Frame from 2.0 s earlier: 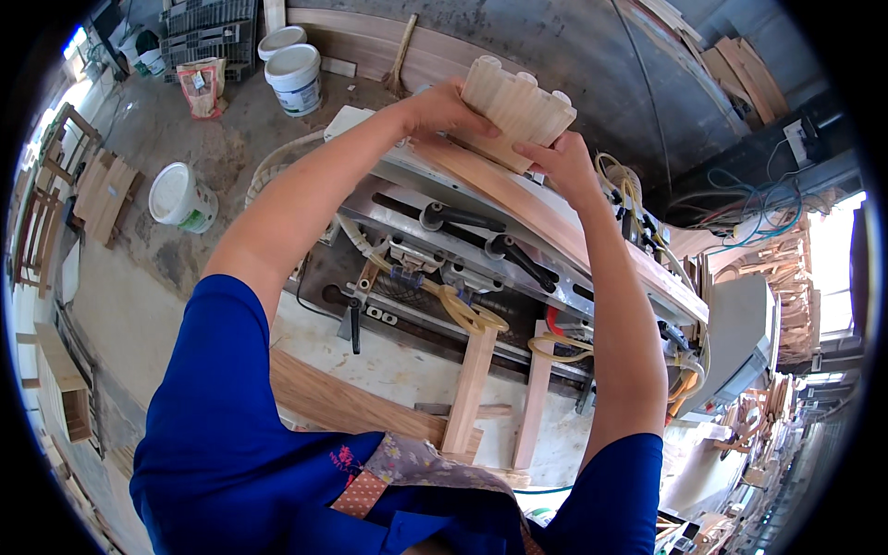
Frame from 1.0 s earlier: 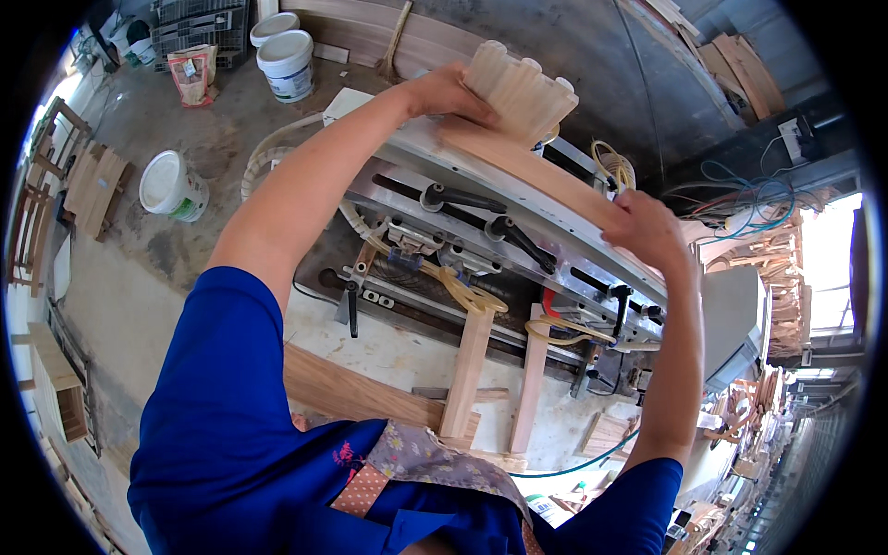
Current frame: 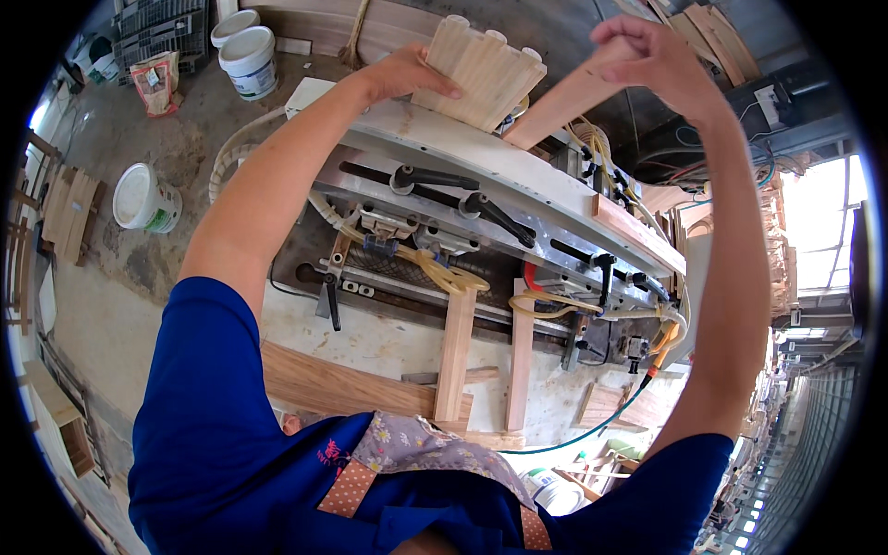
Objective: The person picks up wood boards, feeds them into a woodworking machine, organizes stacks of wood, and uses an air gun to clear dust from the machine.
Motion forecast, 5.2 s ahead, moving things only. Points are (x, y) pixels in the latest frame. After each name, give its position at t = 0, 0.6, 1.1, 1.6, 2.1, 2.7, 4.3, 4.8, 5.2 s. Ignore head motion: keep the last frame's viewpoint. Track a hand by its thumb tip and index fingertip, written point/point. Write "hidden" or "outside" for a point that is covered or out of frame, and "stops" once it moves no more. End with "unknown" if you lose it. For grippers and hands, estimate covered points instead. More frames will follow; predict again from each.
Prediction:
pinkish wooden slat: (572, 94) (541, 101) (542, 100) (544, 99) (550, 99) (556, 102) hidden hidden hidden
left hand: (460, 96)/(461, 77) (456, 97)/(463, 78) (487, 66)/(520, 19) (503, 89)/(544, 55) (189, 233)/(183, 226) (230, 268)/(247, 270) unknown
right hand: (606, 76)/(599, 50) (516, 115)/(517, 97) (514, 121)/(514, 109) (514, 121)/(516, 103) (523, 116)/(523, 110) (527, 119)/(537, 86) outside outside outside/(600, 3)

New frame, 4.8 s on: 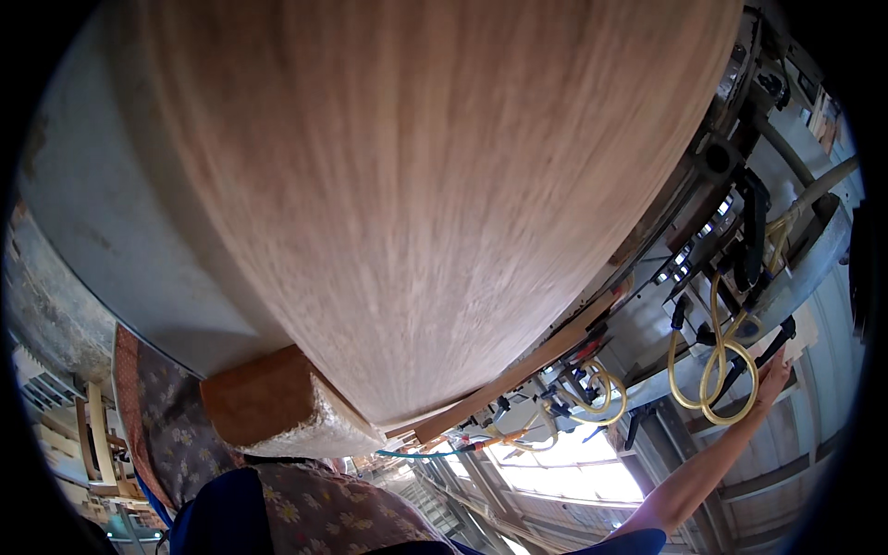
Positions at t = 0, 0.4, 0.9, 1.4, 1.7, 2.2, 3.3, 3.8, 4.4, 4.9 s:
long wide wooden board: (423, 180) (423, 180) (423, 180) outside outside hidden (274, 48) (352, 67) (394, 58) (408, 49)
pinkish wooden slat: hidden hidden (736, 332) (765, 369) stops
wood-handled chisel: hidden hidden hidden hidden hidden (519, 412) (509, 381) (541, 409) stops
right hand: (783, 345)/(773, 363) (778, 343)/(768, 354) (759, 321)/(757, 317) (711, 372)/(733, 352) (494, 363)/(513, 341) (463, 361)/(488, 344) (456, 310)/(472, 296) (528, 184)/(442, 117) (571, 140)/(519, 102) (562, 133)/(515, 106)

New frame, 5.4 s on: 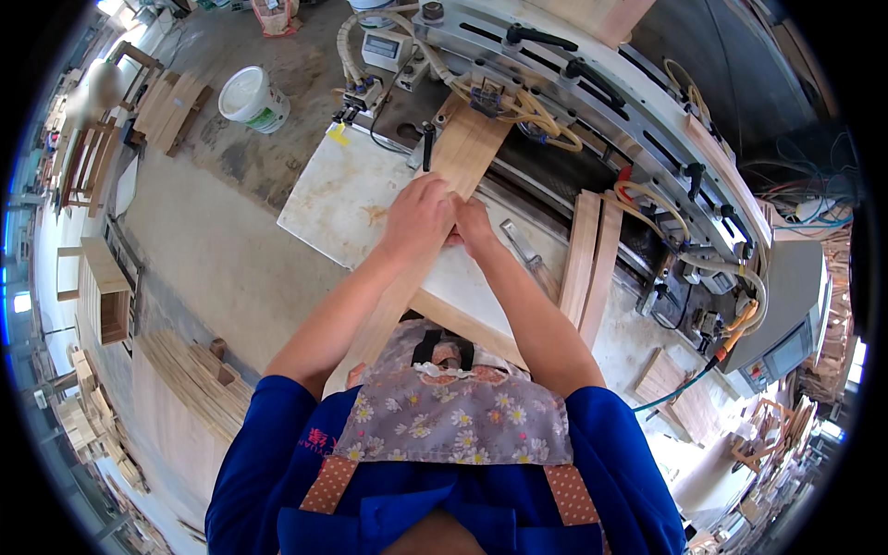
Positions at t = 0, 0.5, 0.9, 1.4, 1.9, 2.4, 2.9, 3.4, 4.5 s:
short pale wooden slat: (579, 255) (579, 255) (577, 252) (512, 167) (504, 159) (503, 160) (512, 165) stops
left hand: (440, 201)/(433, 180) (466, 187)/(460, 155) (467, 182)/(461, 154) (475, 171)/(461, 156) (470, 172)/(459, 159) (465, 167)/(457, 160) (467, 170)/(463, 162) (341, 118)/(353, 127) (421, 227)/(412, 235)
right hand: (450, 194)/(444, 202) (481, 230)/(493, 223) (560, 308)/(583, 287) (493, 196)/(514, 172) (491, 201)/(511, 160) (489, 184)/(515, 154) (445, 200)/(439, 211) (447, 205)/(442, 213) (545, 249)/(536, 243)

